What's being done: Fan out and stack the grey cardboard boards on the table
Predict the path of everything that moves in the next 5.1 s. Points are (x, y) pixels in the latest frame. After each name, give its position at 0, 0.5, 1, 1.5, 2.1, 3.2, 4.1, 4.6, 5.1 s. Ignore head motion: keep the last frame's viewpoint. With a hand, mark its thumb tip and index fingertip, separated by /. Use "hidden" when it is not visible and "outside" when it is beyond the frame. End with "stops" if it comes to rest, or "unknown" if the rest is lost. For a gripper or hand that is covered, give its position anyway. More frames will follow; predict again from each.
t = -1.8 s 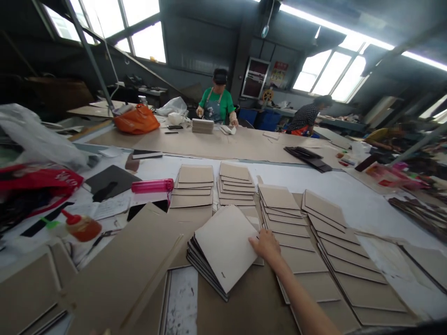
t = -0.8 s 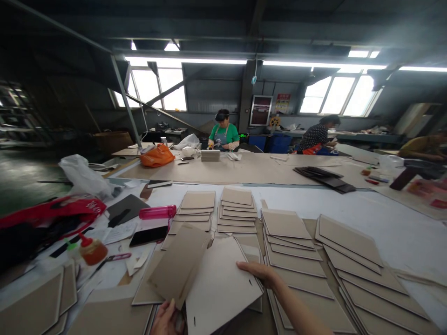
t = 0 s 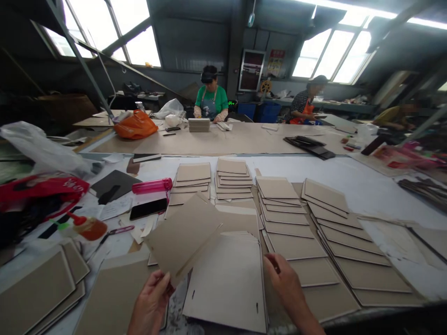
tan cardboard sheet: (185, 236) (211, 224) (260, 236) (230, 278) (224, 282) stops
left hand: (173, 275)/(168, 272) (196, 281)/(195, 267) (179, 280)/(181, 279) (186, 276)/(188, 280) (190, 286)/(187, 292) (198, 292)/(189, 290) (196, 288)/(189, 291) (195, 287)/(188, 292) (197, 287)/(189, 287)
right hand: (267, 260)/(264, 259) (181, 257)/(196, 258) (292, 258)/(292, 263) (267, 284)/(269, 298) (259, 282)/(266, 297) (258, 283)/(262, 289) (258, 285)/(261, 292) stops

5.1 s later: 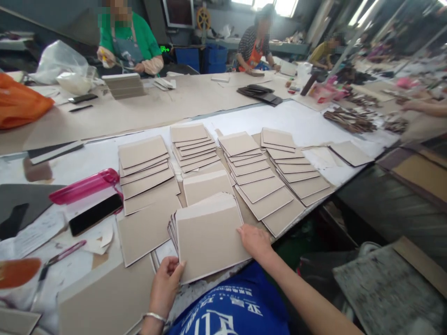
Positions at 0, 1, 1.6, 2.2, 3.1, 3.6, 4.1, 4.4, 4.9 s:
tan cardboard sheet: (212, 242) (210, 228) (212, 229) (210, 228) (207, 230) (211, 233) (214, 243) (209, 246) (210, 268)
left hand: (186, 260)/(180, 262) (185, 252)/(178, 253) (206, 228)/(197, 214) (206, 229)/(197, 212) (178, 245)/(183, 241) (186, 250)/(178, 241) (185, 255)/(182, 246) (180, 260)/(179, 249) (167, 272)/(177, 254)
right hand: (241, 230)/(245, 234) (241, 223)/(245, 221) (240, 223)/(244, 222) (216, 221)/(217, 201) (220, 226)/(220, 212) (246, 224)/(244, 219) (251, 223)/(240, 226) (246, 231)/(243, 234) (233, 226)/(227, 222)

